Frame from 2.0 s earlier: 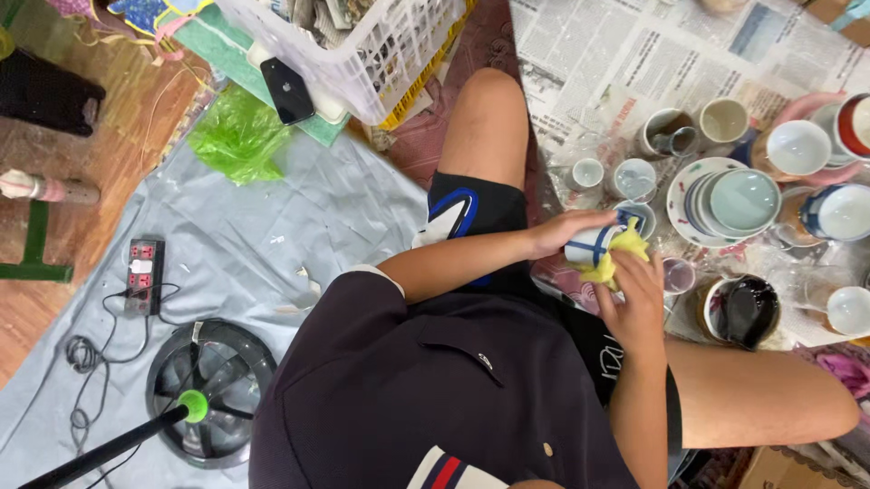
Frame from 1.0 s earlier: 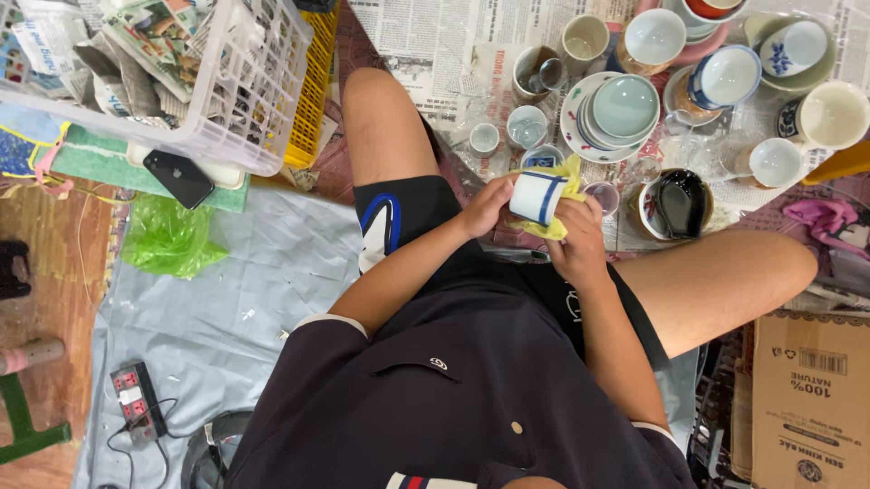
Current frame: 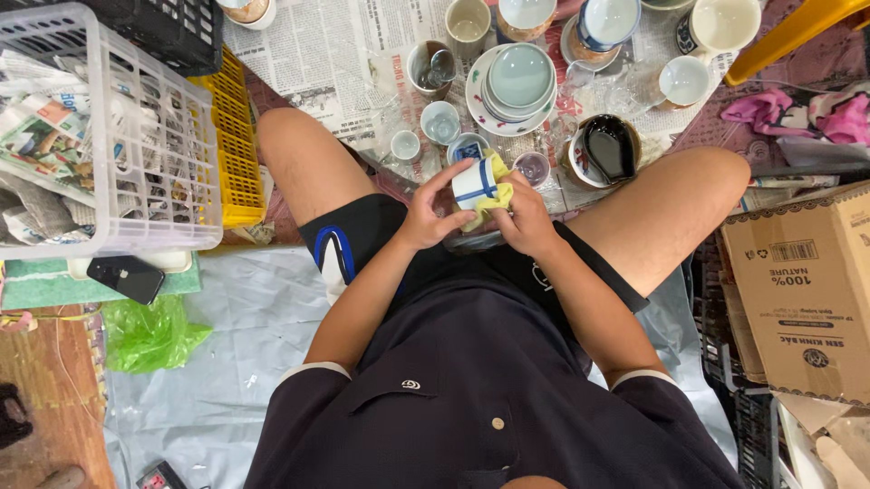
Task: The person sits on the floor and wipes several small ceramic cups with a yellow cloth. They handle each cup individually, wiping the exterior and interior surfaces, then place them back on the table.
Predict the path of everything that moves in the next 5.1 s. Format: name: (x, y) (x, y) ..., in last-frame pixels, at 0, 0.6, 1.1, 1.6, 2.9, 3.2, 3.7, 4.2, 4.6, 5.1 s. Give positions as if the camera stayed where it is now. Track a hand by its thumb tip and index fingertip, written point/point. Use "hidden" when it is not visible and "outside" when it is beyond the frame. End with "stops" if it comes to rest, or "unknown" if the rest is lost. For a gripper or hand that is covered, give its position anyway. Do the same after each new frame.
left hand: (475, 216)/(470, 160) (448, 173)/(470, 172) (448, 170)/(476, 186) (449, 174)/(469, 191) (477, 211)/(476, 175) (464, 192)/(482, 189) (457, 183)/(478, 190) (470, 201)/(478, 179) (482, 210)/(482, 165) (460, 187)/(479, 163)

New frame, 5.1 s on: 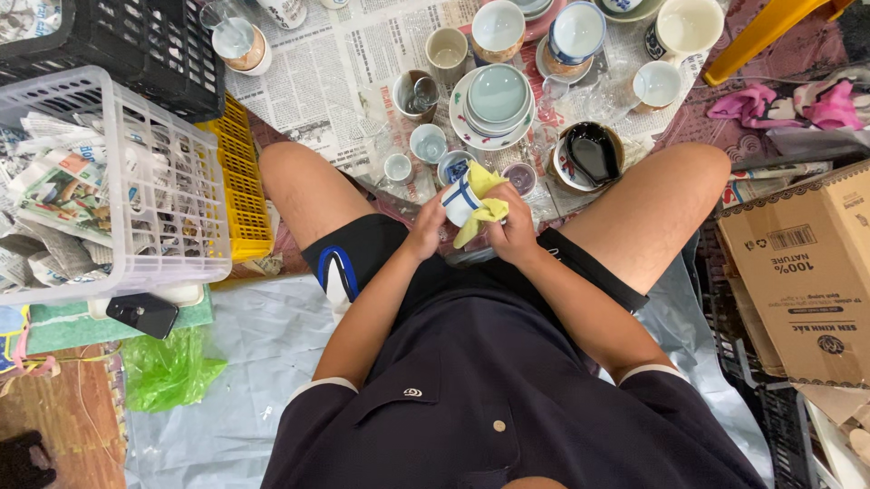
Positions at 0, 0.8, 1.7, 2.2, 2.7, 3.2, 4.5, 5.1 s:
white ceramic cup with blue stripes: (461, 200) (459, 196) (453, 200) (447, 204) (431, 211) (431, 223) (436, 213) (445, 214)
yellow cloth: (485, 202) (485, 201) (477, 206) (474, 202) (449, 229) (495, 204) (455, 210) (462, 209)
left hand: (445, 207)/(463, 184) (457, 214)/(457, 178) (440, 208)/(453, 183) (422, 207)/(450, 194) (397, 196)/(441, 188) (393, 195)/(443, 202) (409, 196)/(434, 197) (423, 201)/(446, 198)
right hand: (484, 211)/(484, 207) (482, 211)/(484, 206) (472, 223)/(472, 211) (465, 231)/(470, 188) (473, 215)/(464, 194) (527, 192)/(534, 191) (464, 250)/(439, 229) (468, 243)/(451, 230)

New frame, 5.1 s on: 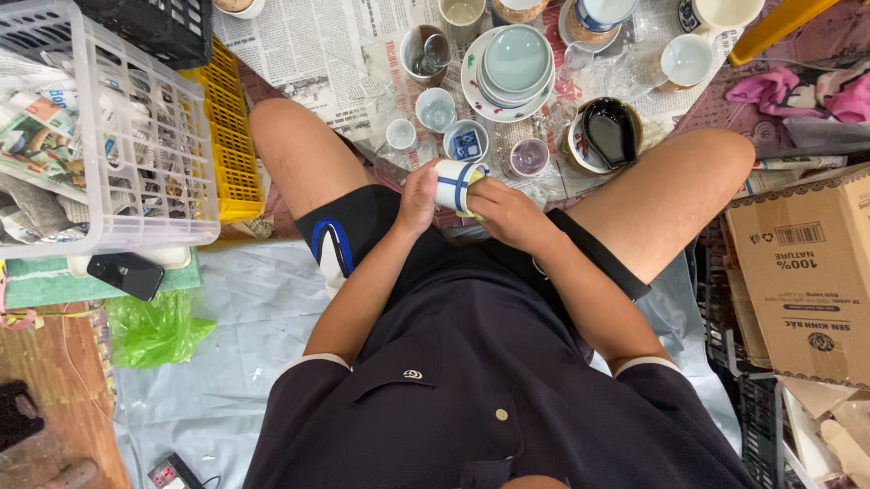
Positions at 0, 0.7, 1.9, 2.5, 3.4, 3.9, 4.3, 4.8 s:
white ceramic cup with blue stripes: (455, 186) (456, 187) (457, 191) (450, 195) (448, 198) (477, 175) (459, 185) (461, 180)
yellow cloth: (474, 182) (477, 194) (479, 215) (472, 217) (470, 217) (493, 204) (481, 210) (480, 207)
left hand: (432, 170)/(456, 168) (436, 192)/(451, 158) (591, 464)/(659, 472) (608, 438)/(644, 487) (682, 470)/(722, 465) (486, 192)/(503, 162) (428, 181)/(459, 172) (447, 192)/(457, 156)
right hand: (477, 218)/(462, 204) (469, 217)/(464, 204) (471, 221)/(466, 204) (466, 225)/(460, 206) (466, 226)/(460, 206) (480, 202)/(479, 183) (474, 216)/(470, 200) (474, 213)/(466, 192)

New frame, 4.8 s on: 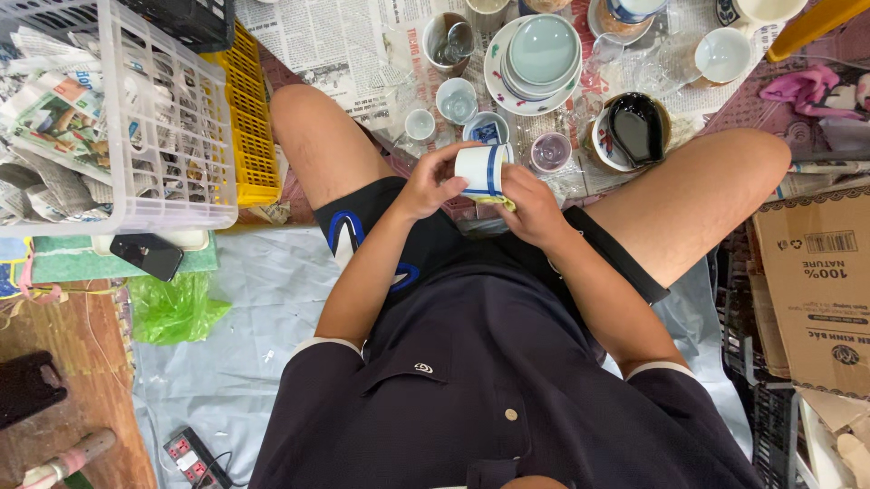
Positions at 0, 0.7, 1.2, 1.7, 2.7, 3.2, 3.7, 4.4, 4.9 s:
left hand: (466, 183)/(479, 146) (460, 183)/(479, 147) (469, 170)/(486, 164) (462, 159)/(483, 165) (466, 204)/(486, 168) (439, 168)/(481, 171) (457, 179)/(474, 182) (460, 189)/(481, 172) (466, 194)/(482, 168)
right hand: (493, 206)/(487, 184) (491, 204)/(485, 185) (491, 201)/(487, 183) (493, 198)/(489, 181) (490, 208)/(492, 197) stops

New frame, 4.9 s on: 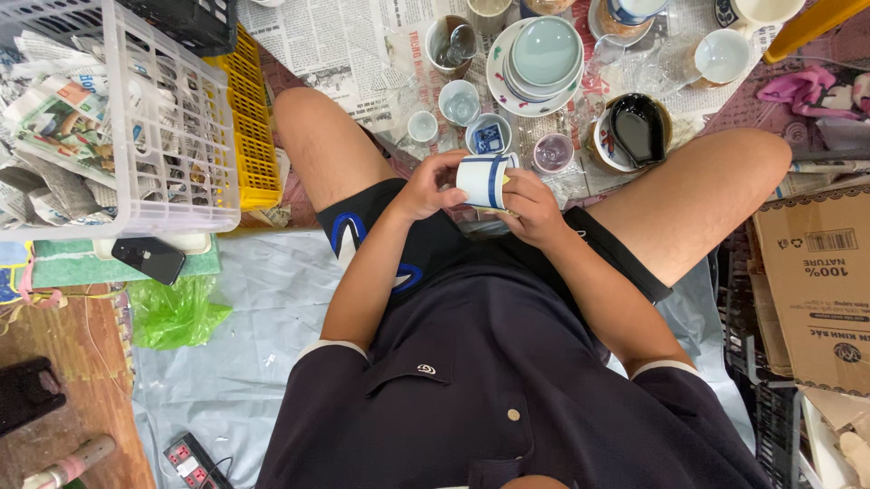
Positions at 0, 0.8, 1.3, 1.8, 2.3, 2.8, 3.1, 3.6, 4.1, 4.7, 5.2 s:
yellow cloth: (503, 185) (503, 202) stops
left hand: (464, 196)/(480, 170) (475, 202)/(485, 149) (466, 184)/(483, 143) (460, 171)/(477, 156) (469, 186)/(481, 147) (475, 196)/(483, 142) (477, 196)/(483, 141) (462, 173)/(478, 155) (469, 187)/(486, 147) (479, 199)/(484, 136) (452, 166)/(482, 142)

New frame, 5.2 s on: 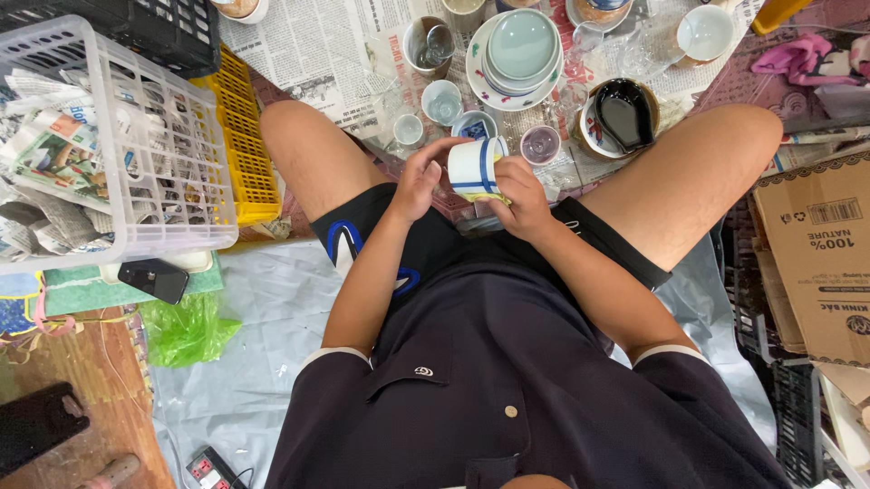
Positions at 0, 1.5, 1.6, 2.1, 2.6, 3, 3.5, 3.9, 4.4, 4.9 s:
yellow cloth: (489, 196) (490, 195) (490, 196) (489, 193) (487, 196) (488, 195) (491, 191) (493, 165) (494, 189) (489, 193)
left hand: (436, 168)/(466, 141) (465, 202)/(465, 139) (466, 201)/(464, 138) (437, 166)/(467, 143) (452, 177)/(468, 146) (457, 189)/(472, 142) (463, 196)/(467, 137) (468, 198)/(466, 137) (440, 170)/(468, 151) (457, 184)/(471, 141)

